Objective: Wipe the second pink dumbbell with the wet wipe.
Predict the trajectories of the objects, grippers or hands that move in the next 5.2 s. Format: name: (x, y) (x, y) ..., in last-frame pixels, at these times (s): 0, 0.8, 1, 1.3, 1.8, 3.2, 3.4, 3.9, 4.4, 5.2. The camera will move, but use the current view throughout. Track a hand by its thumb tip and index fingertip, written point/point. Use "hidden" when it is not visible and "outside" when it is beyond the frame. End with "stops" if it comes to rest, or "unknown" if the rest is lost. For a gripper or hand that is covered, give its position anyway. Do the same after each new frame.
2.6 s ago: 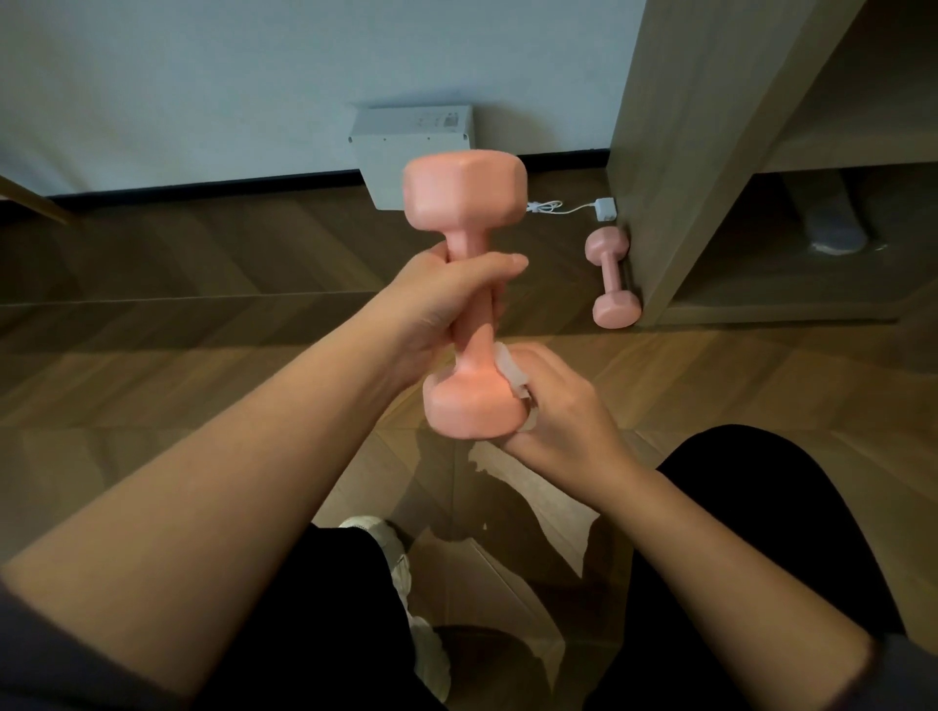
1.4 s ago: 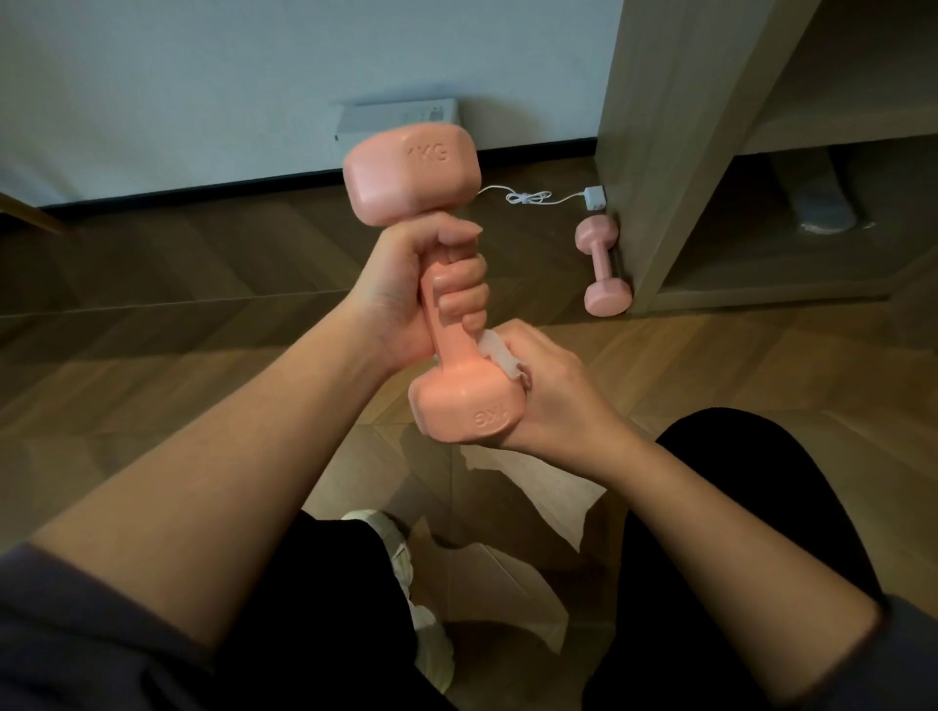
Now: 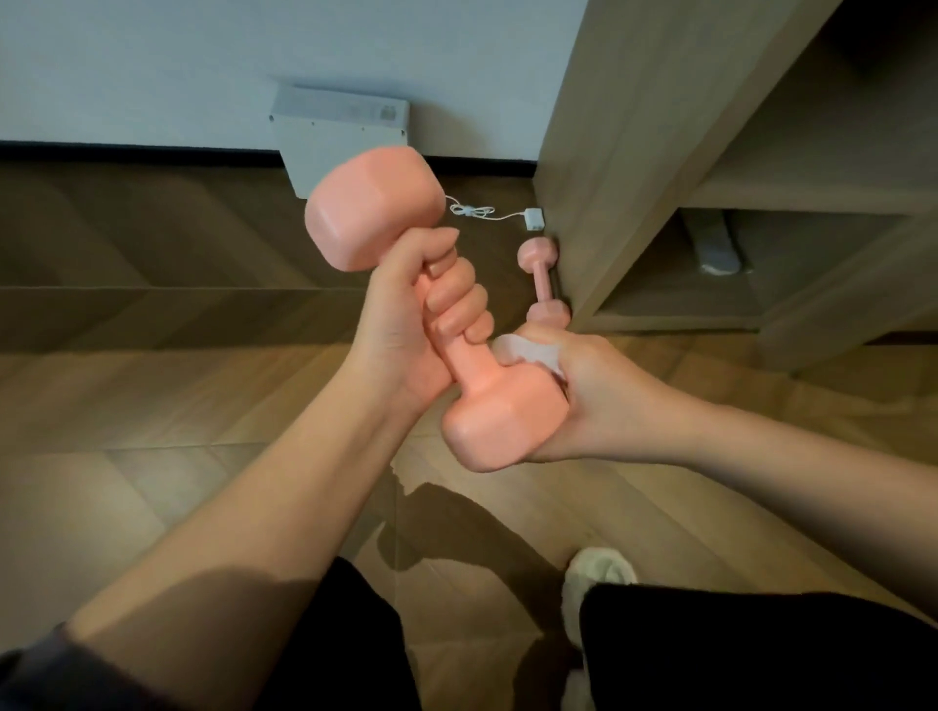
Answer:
pink dumbbell: (444, 323) (465, 257) (449, 289) (477, 279) (428, 300) (520, 342) (525, 358) (534, 378) (575, 331) (575, 288)
white wet wipe: (529, 352) (577, 276) (548, 305) (560, 284) (538, 307) (528, 390) (525, 400) (533, 389) (577, 304) (575, 265)
left hand: (464, 241)/(430, 281) (465, 173)/(442, 208) (451, 201)/(444, 232) (471, 228)/(475, 228) (431, 213)/(418, 247) (556, 288)/(576, 289) (571, 312)/(574, 308) (510, 254)/(526, 251) (496, 305)/(494, 344) (528, 322)/(539, 337)
right hand: (485, 447)/(499, 387) (547, 373)/(522, 317) (542, 357)/(525, 327) (515, 369)/(530, 298) (546, 309)/(535, 298) (492, 365)/(485, 368) (495, 369)/(488, 365) (503, 361)/(495, 375) (575, 266)/(566, 263) (585, 238)/(576, 233)

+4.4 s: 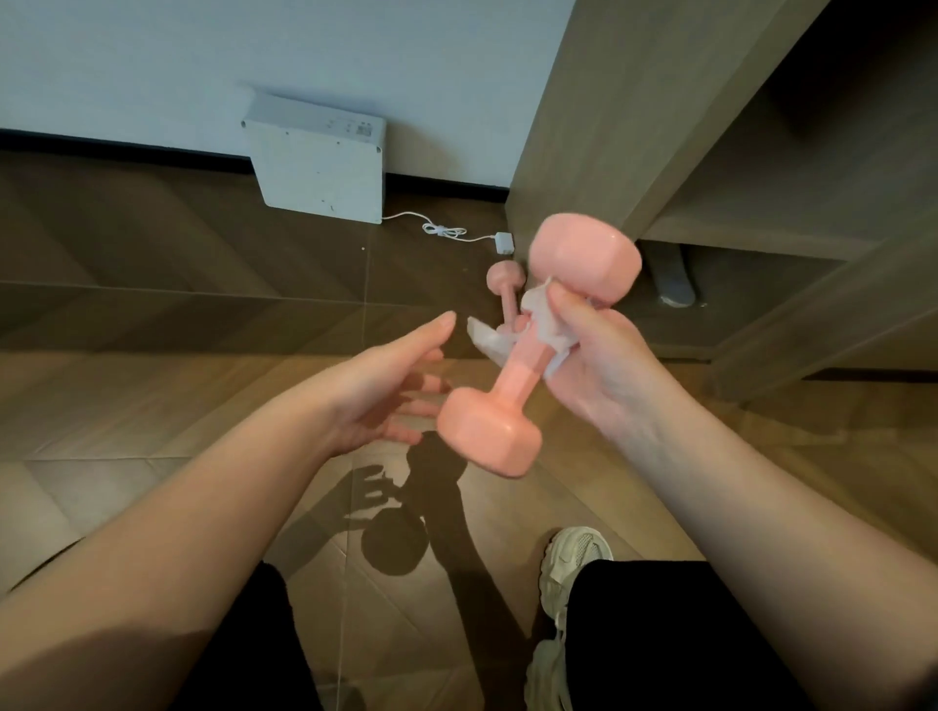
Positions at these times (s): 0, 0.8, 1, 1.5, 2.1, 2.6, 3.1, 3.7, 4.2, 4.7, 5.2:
pink dumbbell: (533, 349) (535, 307) (537, 304) (559, 306) (562, 298) (570, 300) (564, 302) (578, 302) (575, 301) (571, 298) (560, 307)
white wet wipe: (536, 323) (536, 285) (548, 296) (568, 283) (574, 268) (583, 271) (580, 272) (593, 274) (591, 278) (588, 271) (573, 282)
left hand: (456, 319)/(455, 360) (488, 337)/(499, 353) (478, 335)/(495, 351) (502, 316)/(487, 335) (482, 308)/(499, 331) (490, 300)/(508, 328) (510, 311)/(500, 312) (527, 313)/(486, 275) (500, 284)/(458, 266) (465, 280)/(502, 318) (494, 308)/(510, 350)
right hand: (536, 285)/(527, 281) (546, 259)/(539, 255) (550, 241)/(500, 284) (558, 261)/(562, 258) (576, 234)/(568, 241) (591, 238)/(578, 253) (586, 236)/(572, 253) (598, 234)/(584, 250) (597, 235)/(578, 251) (597, 225)/(585, 245) (574, 232)/(553, 254)

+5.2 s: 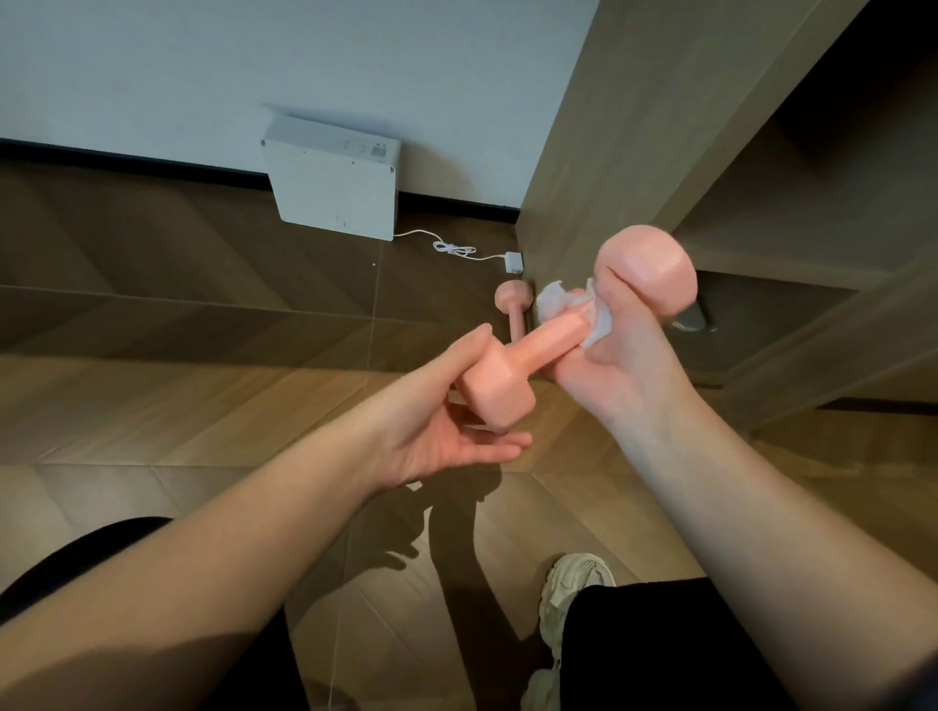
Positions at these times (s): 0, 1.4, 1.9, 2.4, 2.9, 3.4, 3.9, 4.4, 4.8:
pink dumbbell: (563, 331) (542, 277) (543, 285) (558, 274) (554, 289) (547, 284) (550, 280) (545, 278) (555, 281)
white wet wipe: (577, 306) (547, 278) (538, 278) (520, 294) (539, 290) (540, 284) (535, 285) (530, 282) (539, 284)
left hand: (495, 331)/(512, 372) (477, 323)/(482, 310) (486, 351)/(466, 294) (469, 307)/(513, 322) (520, 390)/(475, 276) (479, 291)/(496, 320) (457, 290)/(486, 322) (449, 287)/(482, 303) (489, 378)/(466, 256)
right hand: (579, 257)/(559, 277) (566, 283)/(529, 257) (526, 273)/(498, 273) (489, 289)/(471, 296) (499, 285)/(485, 278) (496, 284)/(494, 280) (498, 288)/(491, 275) (492, 287)/(487, 277) (493, 274)/(491, 263)

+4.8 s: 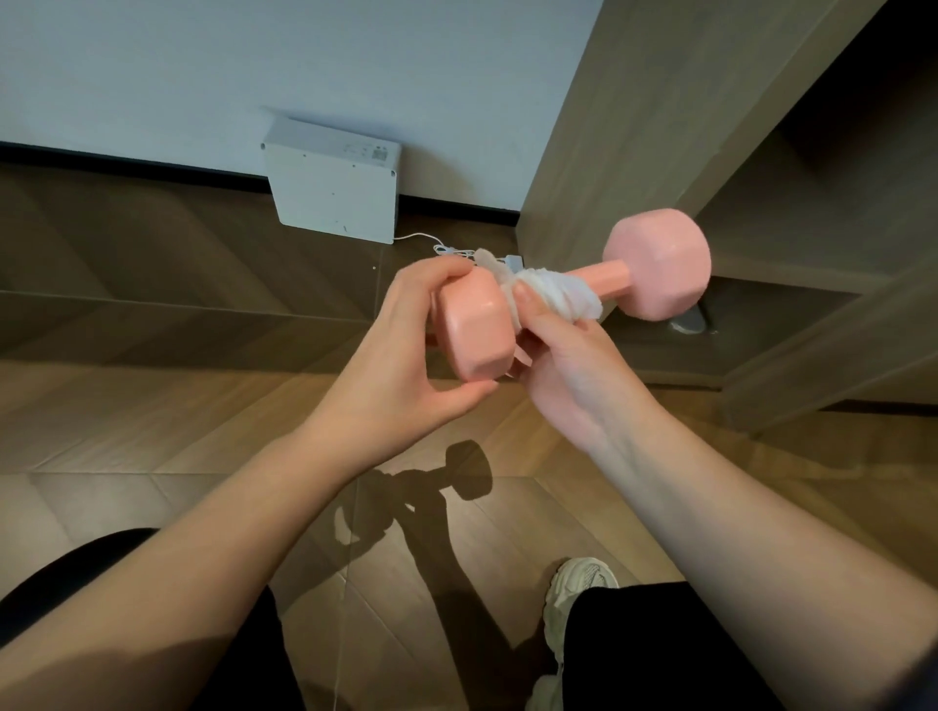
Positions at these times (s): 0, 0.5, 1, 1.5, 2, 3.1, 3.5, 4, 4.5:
pink dumbbell: (567, 290) (555, 296) (566, 302) (567, 291) (541, 284) (566, 282) (583, 281) (545, 296) (543, 315)
white wet wipe: (550, 292) (536, 294) (549, 294) (545, 285) (507, 288) (507, 277) (524, 259) (496, 287) (505, 300)
left hand: (501, 388)/(478, 265) (501, 385)/(458, 251) (494, 408)/(488, 288) (513, 396)/(476, 300) (464, 319)/(500, 336) (503, 353)/(452, 271) (500, 358)/(463, 231) (476, 302)/(468, 308) (500, 404)/(478, 285)
right hand: (504, 283)/(500, 271) (500, 298)/(502, 280) (515, 291)/(515, 279) (509, 295)/(533, 275) (487, 332)/(481, 290) (497, 318)/(506, 271) (517, 286)/(504, 269) (482, 306)/(479, 295) (479, 317)/(481, 307)

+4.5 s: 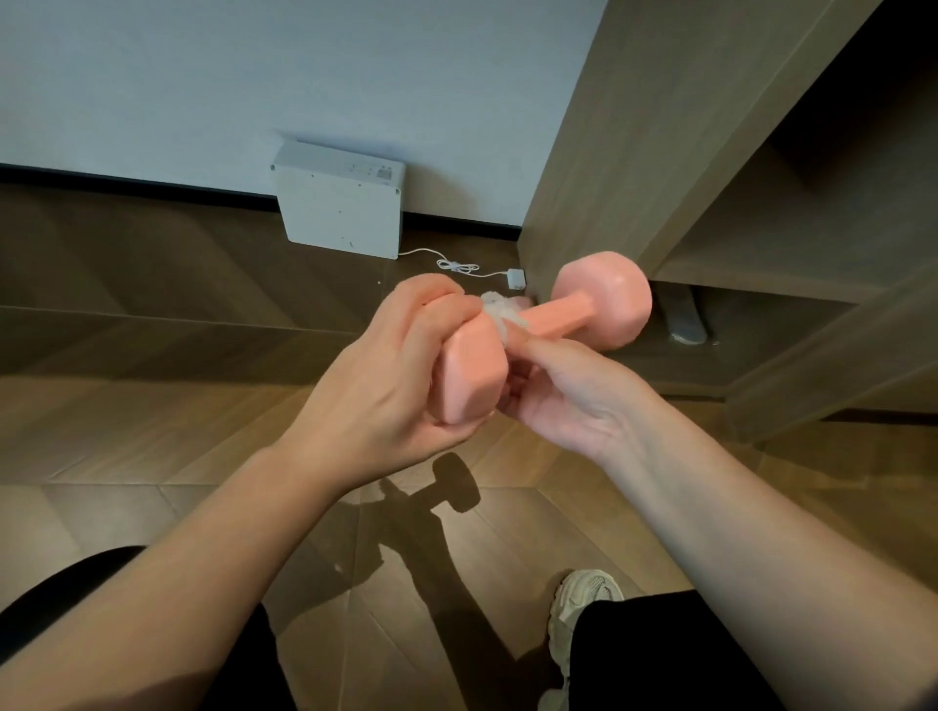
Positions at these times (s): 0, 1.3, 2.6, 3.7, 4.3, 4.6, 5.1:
pink dumbbell: (539, 324) (550, 304) (523, 283) (508, 272) (499, 268) (492, 263) (480, 279)
white wet wipe: (503, 311) (509, 299) (479, 309) (456, 318) (501, 231) (459, 265) (440, 297)
left hand: (499, 410)/(476, 296) (481, 379)/(493, 302) (406, 296)/(487, 355) (415, 308)/(485, 345) (396, 299)/(466, 334) (385, 287)/(462, 323) (385, 300)/(431, 324)
right hand: (479, 327)/(481, 317) (494, 304)/(495, 317) (465, 337)/(469, 304) (454, 339)/(457, 294) (514, 255)/(512, 214) (468, 277)/(472, 241) (449, 291)/(459, 278)

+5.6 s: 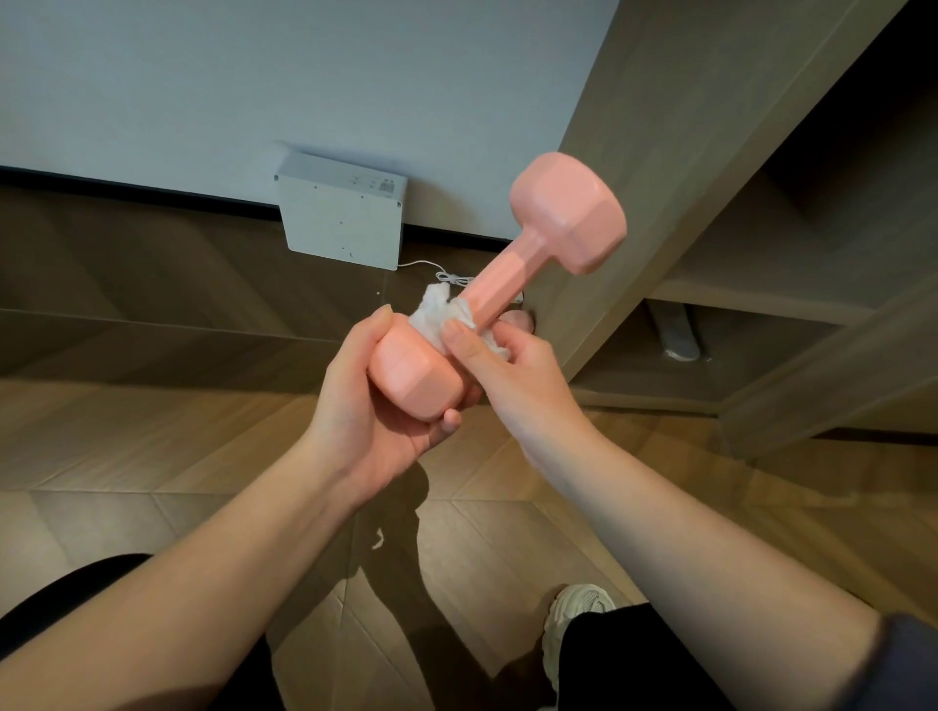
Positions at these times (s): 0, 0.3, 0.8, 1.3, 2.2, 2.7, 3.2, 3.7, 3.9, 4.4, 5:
pink dumbbell: (491, 290) (501, 293) (505, 306) (514, 322) (527, 316) (528, 323) (516, 302) (521, 311) (518, 309) (512, 294) (535, 305)
white wet wipe: (446, 317) (463, 303) (471, 306) (484, 314) (535, 287) (523, 284) (511, 286) (532, 276) (530, 281) (473, 333) (545, 264)
left hand: (404, 307)/(456, 334) (409, 307)/(459, 336) (420, 315)/(467, 341) (470, 353)/(412, 291) (452, 334)/(434, 299) (434, 328)/(468, 356) (430, 340)/(491, 386) (429, 330)/(501, 400) (425, 331)/(503, 410) (426, 335)/(502, 398) (441, 339)/(532, 406)
right hand: (445, 320)/(442, 319) (478, 294)/(488, 279) (484, 307)/(487, 296) (489, 320)/(479, 313) (557, 263)/(523, 281) (529, 263)/(518, 276) (522, 275)/(496, 265) (531, 264)/(525, 241) (529, 276)/(520, 246) (468, 350)/(458, 321) (578, 263)/(558, 249)

